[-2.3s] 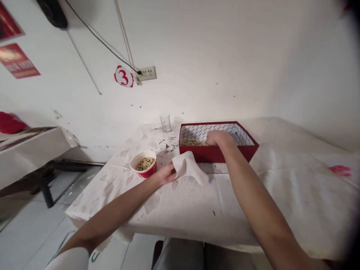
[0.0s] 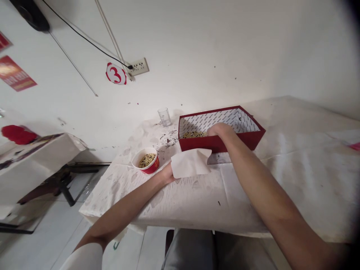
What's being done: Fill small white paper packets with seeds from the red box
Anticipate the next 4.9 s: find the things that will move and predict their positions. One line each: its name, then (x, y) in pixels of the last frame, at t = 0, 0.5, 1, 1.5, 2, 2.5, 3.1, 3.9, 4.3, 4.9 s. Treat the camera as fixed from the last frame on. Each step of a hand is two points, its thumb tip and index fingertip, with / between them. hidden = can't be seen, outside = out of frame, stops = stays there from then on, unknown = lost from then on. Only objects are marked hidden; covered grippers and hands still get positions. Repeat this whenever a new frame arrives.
white paper sheet: (191, 163) (191, 160) (190, 160) (185, 157) (185, 157) (183, 156) (178, 158) stops
metal tweezers: hidden hidden hidden (191, 116) (200, 159) (200, 157) (197, 160) stops
left hand: (186, 158)/(190, 160) (186, 167)/(189, 154) (185, 167)/(189, 154) (188, 159)/(190, 154) (193, 162)/(195, 160) (189, 161)/(193, 158) stops
right hand: (208, 144)/(210, 142) (208, 145)/(207, 143) (209, 142)/(206, 142) (186, 119)/(192, 125) (193, 161)/(191, 161) (193, 158)/(189, 156) (193, 157)/(184, 154) (192, 158)/(183, 154) (192, 158)/(186, 156) (195, 157)/(189, 157)

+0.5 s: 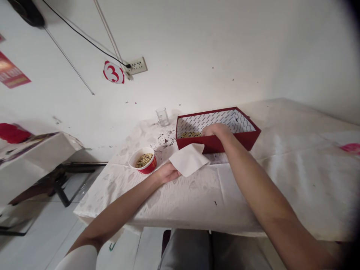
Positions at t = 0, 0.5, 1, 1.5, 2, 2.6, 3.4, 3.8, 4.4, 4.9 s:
white paper sheet: (188, 160) (187, 160) (182, 157) (182, 157) (181, 156) (175, 158) stops
metal tweezers: hidden hidden (188, 116) (197, 159) (197, 157) (195, 160) stops
left hand: (183, 167)/(186, 154) (183, 167)/(186, 154) (185, 160)/(187, 154) (190, 162)/(192, 160) (187, 161)/(191, 158) (186, 160)/(187, 153) (186, 160)/(186, 154) (186, 161)/(186, 155) (186, 161)/(187, 158) (186, 160)/(186, 155)
right hand: (206, 145)/(204, 143) (206, 143)/(203, 142) (183, 120)/(190, 125) (190, 161)/(188, 161) (190, 158)/(186, 156) (191, 157)/(181, 154) (190, 158)/(181, 154) (190, 158)/(183, 156) stops

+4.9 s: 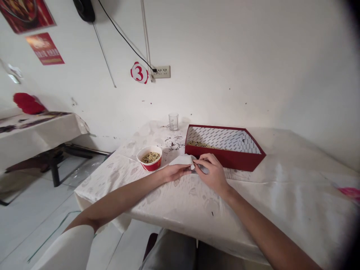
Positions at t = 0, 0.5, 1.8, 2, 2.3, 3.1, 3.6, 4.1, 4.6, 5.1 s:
white paper sheet: (182, 160) (182, 162) (184, 162) (184, 162) (185, 162) (183, 167) (184, 167) (184, 165) (182, 164) (182, 167)
metal tweezers: (200, 167) (201, 169) (203, 166) (203, 165) (204, 166) (201, 169) (200, 169) (202, 168) (187, 156) (154, 149)
right hand: (197, 163)/(193, 162) (197, 165)/(193, 163) (199, 162)/(195, 160) (200, 162)/(196, 159) (198, 163)/(194, 160) (197, 166)/(191, 163) (198, 166)/(193, 165) (198, 164)/(193, 162) (181, 154)/(179, 153) (147, 152)/(151, 150)

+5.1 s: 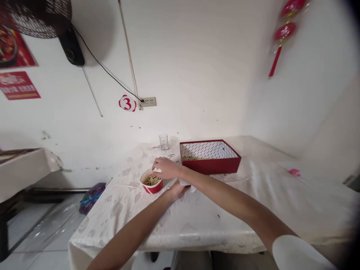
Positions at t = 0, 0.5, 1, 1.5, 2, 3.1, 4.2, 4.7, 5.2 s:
white paper sheet: (185, 182) (191, 179) (189, 180) (190, 179) (210, 181) (213, 186) (214, 186) (213, 184) (212, 182)
metal tweezers: (157, 170) (214, 175) (220, 185) (221, 181) hidden hidden hidden hidden hidden
left hand: (193, 181)/(194, 177) (190, 179)/(190, 173) (188, 174)/(187, 173) (190, 180)/(188, 171) (206, 182)/(209, 181) (208, 185)/(211, 180) stops
right hand: (151, 174)/(153, 172) (207, 171)/(204, 173) (215, 181)/(212, 184) (216, 179)/(213, 181) (219, 153)/(217, 154) (217, 164)/(216, 166) (217, 164)/(214, 167) (213, 165)/(210, 164) (216, 164)/(210, 165)

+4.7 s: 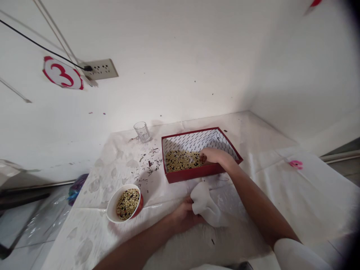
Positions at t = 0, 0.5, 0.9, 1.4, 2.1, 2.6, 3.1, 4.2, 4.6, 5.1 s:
white paper sheet: (206, 204) (206, 204) (206, 204) (205, 204) (204, 203) (200, 204) (186, 185) (188, 208) (190, 208) (189, 211)
metal tweezers: hidden hidden hidden hidden hidden hidden (207, 194) (211, 224) (210, 220) (210, 227)
left hand: (202, 209)/(206, 200) (202, 208)/(206, 200) (200, 208)/(205, 199) (201, 208)/(205, 200) (202, 208)/(205, 198) (201, 200)/(201, 197) (185, 184)/(184, 176) (197, 214)/(197, 211) (199, 217)/(197, 213) (197, 220)/(196, 215)
right hand: (206, 165)/(201, 162) (209, 165)/(201, 164) (210, 166)/(203, 167) (208, 167)/(202, 169) (209, 168)/(203, 169) (196, 154)/(200, 158) (200, 186)/(199, 184) (205, 225)/(197, 213) (203, 222)/(197, 213) (203, 228)/(198, 220)

